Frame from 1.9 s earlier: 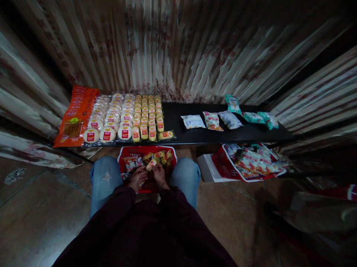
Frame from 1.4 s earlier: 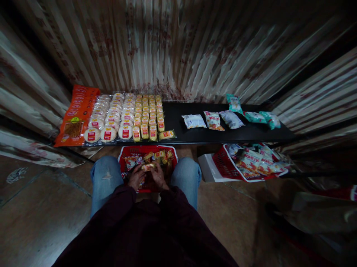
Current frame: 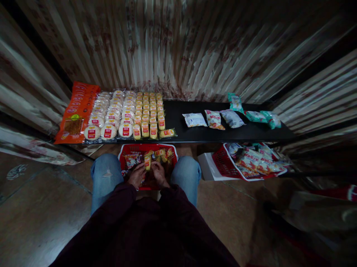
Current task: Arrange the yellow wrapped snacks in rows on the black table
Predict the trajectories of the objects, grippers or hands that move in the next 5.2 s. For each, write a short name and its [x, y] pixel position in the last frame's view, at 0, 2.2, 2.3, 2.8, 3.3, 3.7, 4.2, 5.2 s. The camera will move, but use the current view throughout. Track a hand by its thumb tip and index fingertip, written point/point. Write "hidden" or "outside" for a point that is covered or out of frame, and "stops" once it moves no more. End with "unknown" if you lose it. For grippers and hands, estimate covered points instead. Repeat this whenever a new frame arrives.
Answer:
yellow wrapped snack with red label: [148, 161] [154, 160] [155, 159] [159, 157] [164, 149] [164, 146] [163, 141] [153, 135]
left hand: [146, 167]/[145, 165] [150, 169]/[151, 161] [150, 167]/[152, 161] [156, 163]/[157, 158] [160, 157]/[160, 149] [158, 154]/[160, 146] [159, 151]/[159, 143] [152, 142]/[150, 136]

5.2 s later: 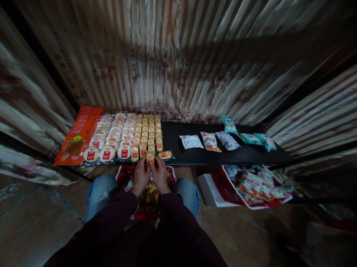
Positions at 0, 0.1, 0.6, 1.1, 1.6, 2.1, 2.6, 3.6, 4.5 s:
yellow wrapped snack with red label: [150, 158] [150, 157] [152, 157] [155, 157] [155, 158] [160, 159] [161, 161] [173, 140] [171, 125]
left hand: [148, 165]/[147, 158] [148, 165]/[147, 158] [149, 164]/[148, 157] [153, 165]/[150, 158] [153, 164]/[151, 158] [157, 165]/[156, 157] [159, 167]/[158, 157] [169, 148]/[170, 142] [173, 129]/[174, 128]
right hand: [152, 163]/[154, 156] [152, 162]/[153, 156] [155, 162]/[155, 156] [164, 161]/[163, 154] [163, 161]/[162, 158] [165, 162]/[170, 155] [168, 159]/[170, 154] [175, 144]/[174, 141] [172, 131]/[172, 127]

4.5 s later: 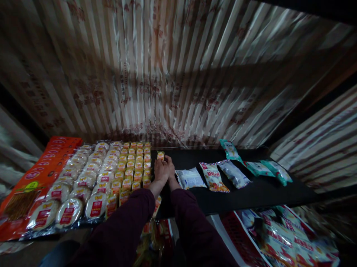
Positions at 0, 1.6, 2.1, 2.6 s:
yellow wrapped snack with red label: [161, 156] hidden [154, 146] [154, 149]

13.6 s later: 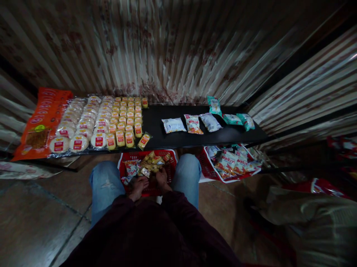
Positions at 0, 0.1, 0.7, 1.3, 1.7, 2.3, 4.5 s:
yellow wrapped snack with red label: [144, 171] [145, 172] [147, 170] [148, 166] [153, 164] [153, 165] [156, 160]
left hand: [147, 180]/[146, 178] [147, 179]/[146, 177] [148, 180]/[146, 170] [149, 179]/[146, 169] unknown
right hand: [156, 170]/[156, 167] [156, 170]/[156, 169] [154, 174]/[152, 172] [151, 177]/[149, 169] [154, 168]/[154, 165] [157, 165]/[154, 163] [160, 163]/[159, 159]

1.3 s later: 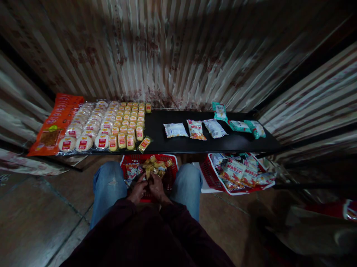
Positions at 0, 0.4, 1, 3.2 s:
yellow wrapped snack with red label: [148, 171] [153, 169] [153, 170] [155, 164]
right hand: [151, 182]/[149, 173] [154, 173]/[155, 170] [157, 170]/[155, 168] [159, 167]/[158, 164]

